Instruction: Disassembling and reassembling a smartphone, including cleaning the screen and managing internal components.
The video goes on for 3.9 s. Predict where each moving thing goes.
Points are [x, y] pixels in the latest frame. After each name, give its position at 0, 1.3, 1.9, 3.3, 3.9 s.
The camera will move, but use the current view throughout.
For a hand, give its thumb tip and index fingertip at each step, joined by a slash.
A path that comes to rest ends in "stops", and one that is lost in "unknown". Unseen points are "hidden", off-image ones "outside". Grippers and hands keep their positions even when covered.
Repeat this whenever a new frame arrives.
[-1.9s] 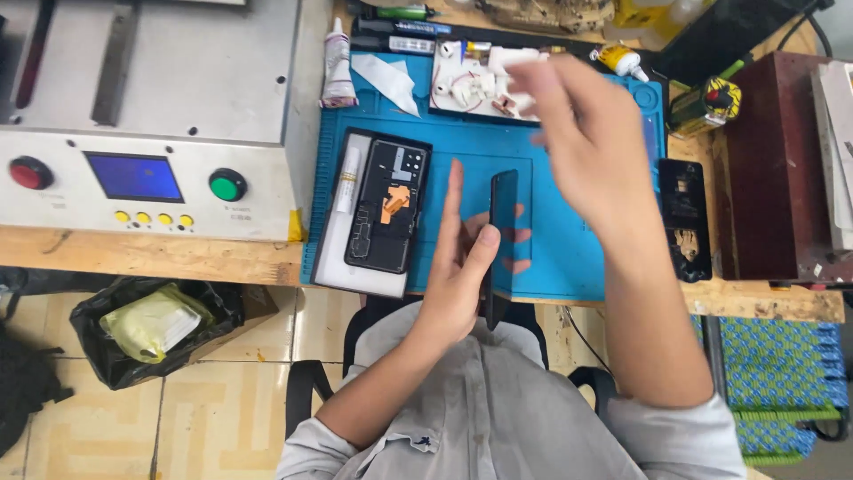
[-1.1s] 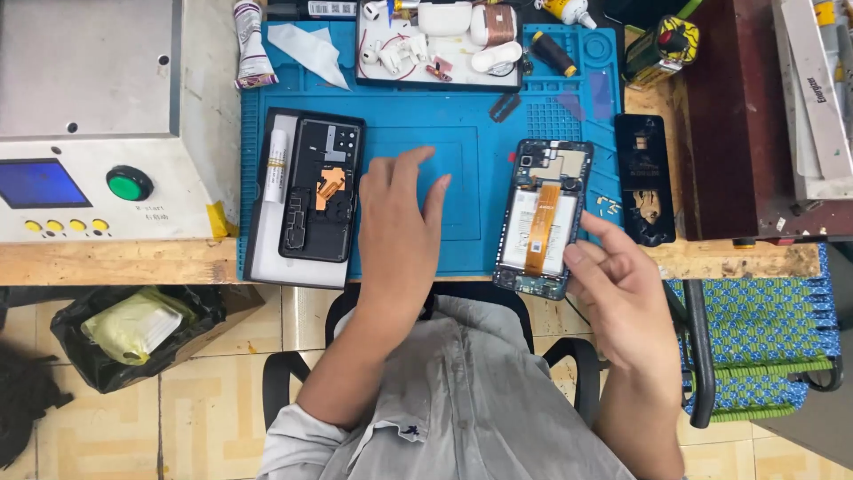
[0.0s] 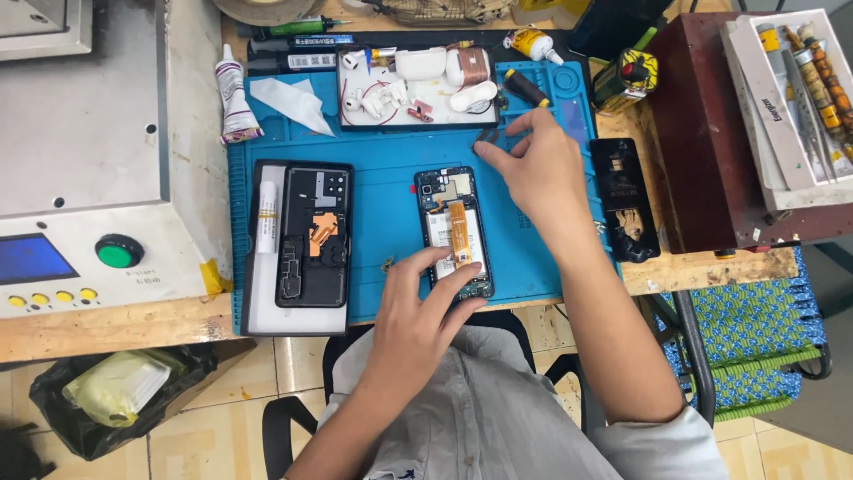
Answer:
left hand: [478, 298]/[473, 267] [480, 293]/[483, 272] [491, 299]/[486, 278] [478, 317]/[503, 305] [472, 321]/[492, 307]
right hand: [478, 145]/[509, 135] [520, 264]/[519, 266] [521, 267]/[521, 268] [523, 260]/[514, 256] [522, 262]/[515, 258]

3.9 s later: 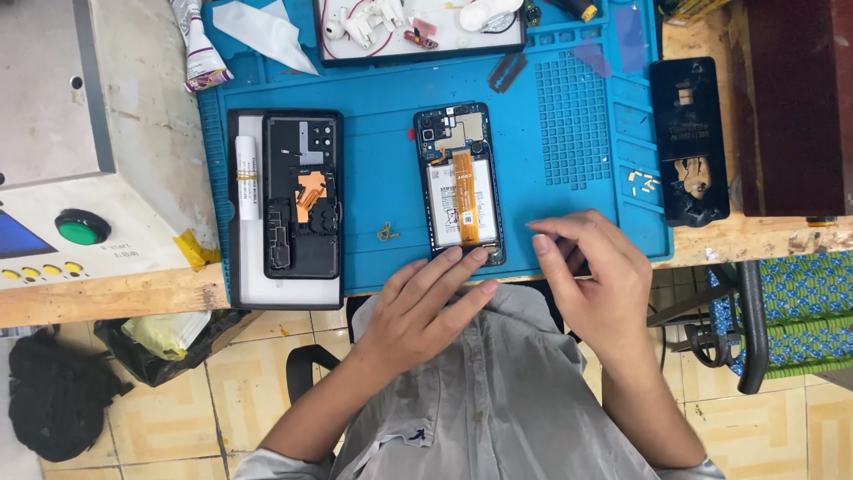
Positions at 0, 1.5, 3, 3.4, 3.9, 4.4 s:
smartphone with exposed internals: [458, 185] [464, 209] [473, 236] [482, 237] [491, 226] [495, 227]
left hand: [478, 299]/[500, 287] [459, 251]/[420, 184] [486, 271]/[455, 193] [490, 265]/[466, 189] [495, 250]/[481, 196] [493, 252]/[481, 208]
right hand: [540, 232]/[532, 227] [540, 236]/[508, 203] [516, 243]/[510, 197] [522, 243]/[518, 216] [533, 223]/[543, 185] [521, 235]/[533, 202]

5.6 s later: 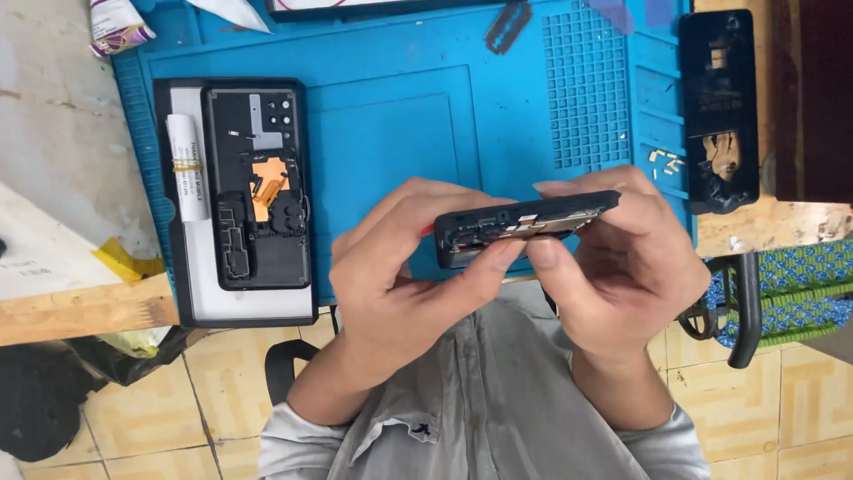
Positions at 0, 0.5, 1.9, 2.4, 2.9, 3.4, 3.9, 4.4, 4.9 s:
smartphone with exposed internals: [520, 229] [505, 217] [493, 236] [490, 247] [488, 250] [476, 248] [480, 239] [476, 246] [468, 257]
left hand: [515, 240]/[498, 213] [503, 229]/[481, 204] [485, 244]/[468, 234] [488, 254]/[472, 241] [495, 259]/[473, 246] [494, 253]/[464, 238] [484, 249]/[462, 229] [473, 253]/[461, 236] [494, 254]/[472, 214]
right hand: [539, 234]/[572, 202] [531, 229]/[556, 195] [514, 241]/[533, 208] [515, 250]/[533, 217] [519, 268]/[533, 207] [514, 262]/[523, 212] [519, 240]/[525, 201] [513, 252]/[518, 208] [513, 263]/[510, 229]

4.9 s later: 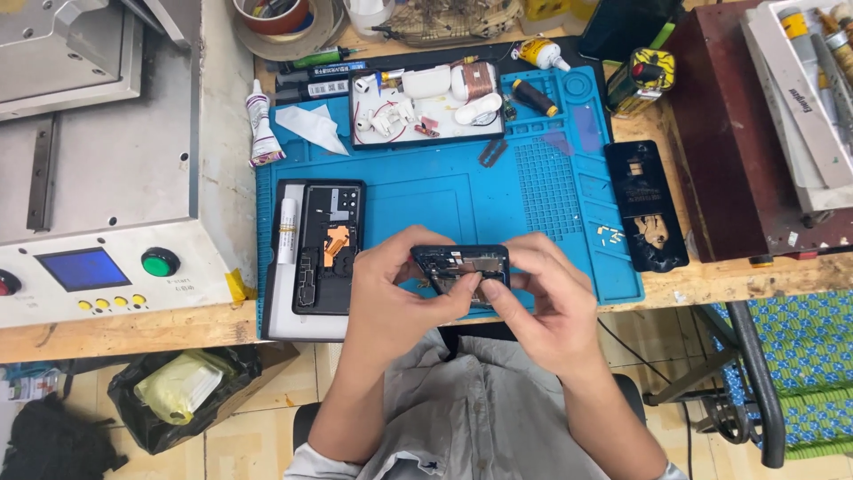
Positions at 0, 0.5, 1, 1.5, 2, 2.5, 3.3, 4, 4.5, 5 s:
smartphone with exposed internals: [461, 273] [468, 272] [472, 273] [472, 273] [461, 275] [460, 273] [471, 256] [465, 255] [466, 248] [467, 243]
left hand: [476, 270]/[463, 247] [465, 273]/[463, 256] [472, 275]/[469, 263] [475, 276]/[469, 263] [470, 278]/[460, 261] [473, 278]/[463, 254] [466, 271]/[456, 243] [458, 267]/[447, 250] [473, 255]/[457, 240] [473, 258]/[456, 235]
right hand: [491, 281]/[486, 256] [501, 275]/[496, 251] [497, 271]/[501, 257] [498, 270]/[505, 258] [493, 278]/[493, 255] [502, 271]/[499, 242] [491, 262]/[497, 225] [477, 258]/[493, 233] [498, 248]/[505, 222] [497, 243]/[506, 210]

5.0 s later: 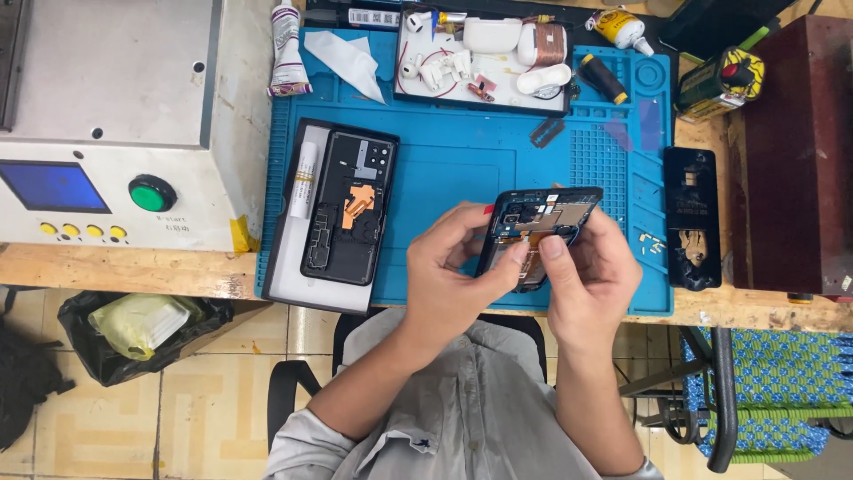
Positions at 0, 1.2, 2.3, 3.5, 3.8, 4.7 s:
smartphone with exposed internals: [536, 233] [533, 232] [516, 232] [498, 232] stops
small orange flex cable: [357, 205] [357, 205] [357, 205] [354, 210] [340, 185] [363, 151]
left hand: [524, 247]/[509, 218] [515, 238]/[504, 215] [323, 254]/[298, 226] [316, 252]/[300, 231] [318, 251]/[305, 230] [342, 261]/[361, 228]
right hand: [548, 233]/[563, 198] [544, 234]/[558, 192] [546, 234]/[557, 196] [357, 224]/[351, 210] [343, 178]/[336, 173] [368, 149]/[355, 125]

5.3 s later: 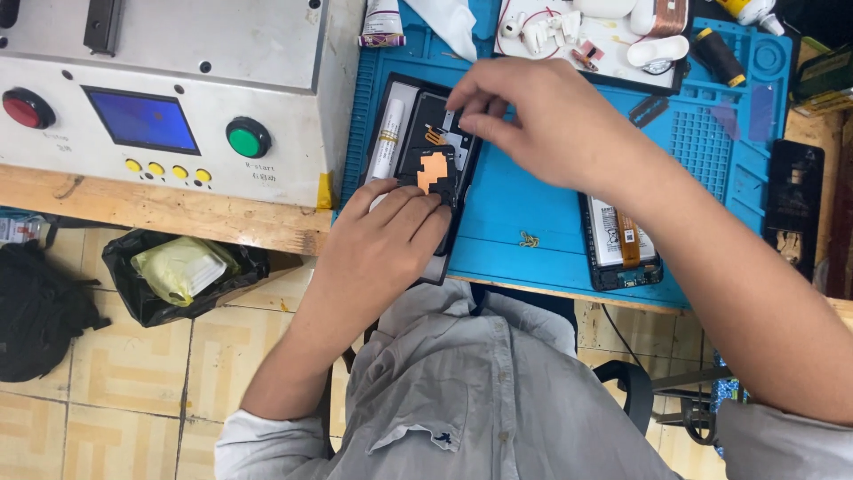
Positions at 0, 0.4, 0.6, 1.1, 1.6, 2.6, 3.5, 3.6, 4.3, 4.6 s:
smartphone with exposed internals: [618, 227] [618, 227] [618, 227] [618, 227] [622, 207] [626, 201] [625, 192] [623, 190] [616, 197] [615, 198]
black speaker module: hidden [402, 200] [400, 194] [596, 259] [755, 300] [708, 302] [721, 210] [728, 206] hidden hidden
left hand: [430, 208]/[441, 213] [406, 228]/[402, 190] [387, 216]/[388, 181] [572, 275]/[582, 243] [633, 303]/[654, 265] [641, 315]/[661, 302] [659, 314]/[653, 302] [664, 314]/[662, 296] [652, 312]/[648, 296] [655, 317]/[651, 296]
right hand: [464, 123]/[453, 109] [450, 189]/[447, 148] [446, 178]/[446, 145] [668, 256]/[653, 217] [793, 302]/[796, 293] [743, 301]/[746, 292] [685, 211]/[685, 194] [678, 196]/[680, 174] [687, 185]/[679, 174] [684, 198]/[662, 168]

